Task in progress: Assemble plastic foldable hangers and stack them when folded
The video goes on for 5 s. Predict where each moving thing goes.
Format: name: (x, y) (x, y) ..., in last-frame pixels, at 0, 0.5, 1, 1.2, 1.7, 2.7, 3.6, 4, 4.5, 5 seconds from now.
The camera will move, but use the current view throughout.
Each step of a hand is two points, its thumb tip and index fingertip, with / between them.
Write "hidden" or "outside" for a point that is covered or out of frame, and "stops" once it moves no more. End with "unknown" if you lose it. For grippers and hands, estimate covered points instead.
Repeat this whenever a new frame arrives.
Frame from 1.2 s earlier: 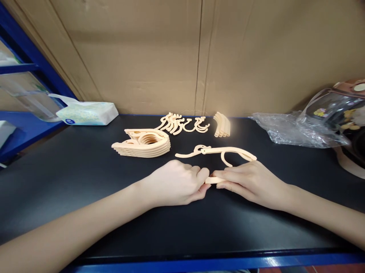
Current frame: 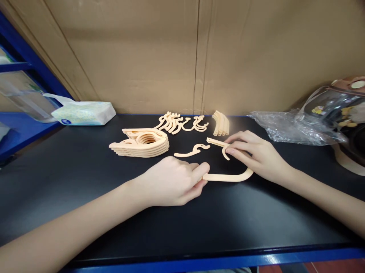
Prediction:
peach foldable hanger: (229, 165) (227, 165) (225, 164) (224, 164) (224, 165) (220, 165) (209, 172) (198, 174) (192, 168) (192, 167)
peach hanger clip piece: (192, 152) (192, 152) (192, 152) (192, 152) (192, 152) (192, 152) hidden hidden hidden (220, 158)
left hand: (202, 181)/(197, 181) (197, 175)/(205, 177) (194, 172)/(203, 177) (205, 179)/(201, 179) (202, 183)/(213, 173) (201, 176)/(212, 172) (202, 165)/(201, 155) (193, 165)/(201, 154) (190, 156)/(195, 151) (193, 156)/(193, 158)
right hand: (230, 151)/(227, 155) (234, 149)/(223, 150) (233, 150)/(223, 149) (231, 151)/(222, 149) (228, 150)/(225, 152) (226, 158)/(220, 160) (222, 177)/(210, 169) (219, 180)/(207, 168) (221, 157)/(208, 153) (243, 170)/(229, 171)

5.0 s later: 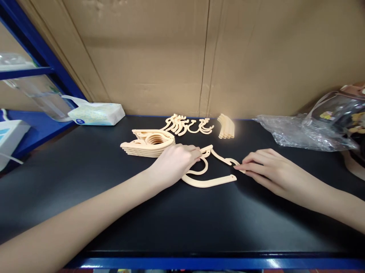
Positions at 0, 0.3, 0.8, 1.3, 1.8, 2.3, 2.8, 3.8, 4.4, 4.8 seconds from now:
peach foldable hanger: (197, 168) (197, 167) (207, 174) (206, 162) (210, 164) (210, 164) (212, 164) (212, 167) (212, 174) (207, 175)
peach hanger clip piece: (226, 160) (240, 159) (240, 168) (232, 164) (233, 168) (239, 170) (236, 172) (239, 177) (246, 181) (230, 165)
left hand: (199, 157)/(199, 160) (196, 156)/(199, 158) (218, 187)/(212, 175) (219, 177)/(212, 177) (221, 181)/(215, 177) (221, 181)/(214, 180) (221, 183)/(215, 183) (221, 184)/(214, 184) (223, 190)/(210, 178) (203, 165)/(211, 164)
right hand: (249, 172)/(235, 173) (237, 174)/(235, 176) (237, 176)/(236, 175) (235, 167)/(235, 171) (236, 167)/(238, 180) (231, 175)/(240, 181) (233, 179)/(240, 179) (232, 179)/(236, 176) (234, 182)/(233, 181) (240, 185)/(234, 192)

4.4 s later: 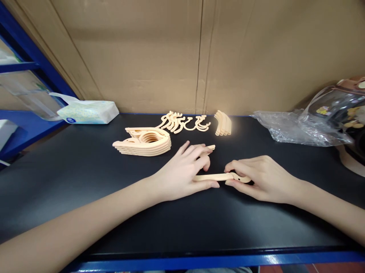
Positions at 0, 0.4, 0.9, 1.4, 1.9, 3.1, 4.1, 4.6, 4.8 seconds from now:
peach foldable hanger: (208, 171) (203, 173) (204, 177) (204, 174) (211, 168) (215, 163) (214, 162) (186, 118) (154, 111)
peach hanger clip piece: (242, 178) (226, 162) (214, 178) hidden hidden hidden hidden hidden hidden
left hand: (219, 188)/(206, 176) (199, 163)/(207, 161) (200, 159)/(202, 153) (200, 158)/(204, 156) (194, 163)/(214, 162) (214, 184)/(214, 147) (211, 182)/(214, 147) (185, 136)/(186, 100) (159, 123)/(159, 97)
right hand: (230, 179)/(230, 178) (236, 182)/(230, 190) (234, 202)/(229, 200) (239, 195)/(219, 196) (232, 164)/(225, 163) (232, 161)/(234, 168) (231, 162)/(233, 171) (231, 162)/(224, 156) (230, 175)/(217, 156)

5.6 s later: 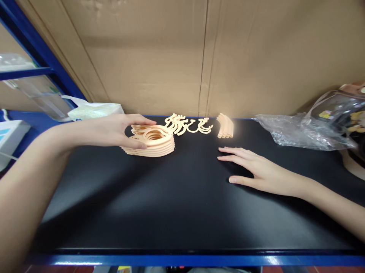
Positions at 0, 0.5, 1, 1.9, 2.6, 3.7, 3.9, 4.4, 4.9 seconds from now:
left hand: (147, 143)/(152, 124) (147, 144)/(153, 125) (150, 146)/(154, 124) (178, 149)/(183, 120) (209, 183)/(213, 162) (205, 181)/(211, 164) unknown
right hand: (232, 182)/(218, 160) (232, 182)/(218, 160) (233, 182)/(219, 160) (233, 182)/(218, 160) (232, 182)/(218, 160) (224, 119)/(232, 118) (223, 121)/(231, 119) (232, 120)/(233, 116) (230, 121)/(234, 120)

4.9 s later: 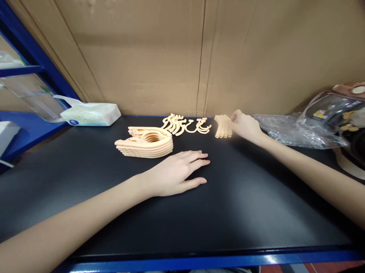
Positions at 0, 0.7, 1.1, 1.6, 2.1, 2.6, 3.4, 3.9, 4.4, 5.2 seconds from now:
pair of curved hanger arms: (229, 125) (232, 126) (234, 124) (236, 120) (225, 160) (223, 165) (222, 166) (218, 162) (216, 161) (214, 161)
peach hanger hook: hidden hidden hidden hidden hidden hidden hidden hidden (202, 126) (222, 148)
left hand: (206, 182)/(211, 164) (205, 182)/(211, 164) (205, 182)/(211, 164) (205, 181)/(211, 164) (201, 162)/(208, 146) (201, 163)/(203, 160) (203, 163)/(199, 160) (198, 159)/(194, 158) (195, 159)/(192, 158) (177, 121)/(167, 120)
right hand: (228, 121)/(231, 120) (227, 120)/(233, 120) (230, 121)/(235, 116) (233, 117)/(231, 114) (225, 161)/(216, 151) (222, 168)/(213, 161) (218, 171)/(215, 157) (212, 148)/(211, 144) (201, 130)/(206, 134) (230, 155)/(232, 160)

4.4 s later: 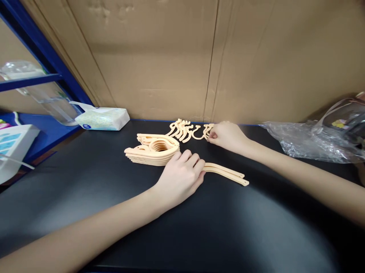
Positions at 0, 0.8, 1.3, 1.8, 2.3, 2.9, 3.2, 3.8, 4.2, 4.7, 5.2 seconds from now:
peach hanger hook: (210, 133) (231, 158) (233, 159) (233, 159) (233, 160) (233, 161) (232, 161) (235, 162) (235, 162) (237, 163) (244, 152)
pair of hanger clip pieces: hidden (174, 131) (174, 130) (175, 128) (211, 129) (190, 199) (194, 202) (202, 189) (202, 187) (198, 188) (198, 188)
left hand: (202, 169)/(200, 168) (185, 128)/(175, 126) (182, 128)/(174, 126) (186, 123)/(183, 123) (212, 116)/(211, 111) (206, 191)/(204, 186) (206, 195)/(210, 191) (202, 186)/(209, 182) (204, 183)/(205, 183) (200, 169)/(198, 169) (202, 168)/(197, 170)
right hand: (209, 138)/(214, 142) (239, 167)/(241, 172) (241, 169)/(242, 171) (241, 168)/(242, 170) (242, 169)/(242, 171) (241, 171)/(242, 173) (241, 170)/(241, 172) (243, 161)/(234, 158) (240, 158)/(229, 157) (240, 157)/(235, 157) (243, 154)/(238, 156)

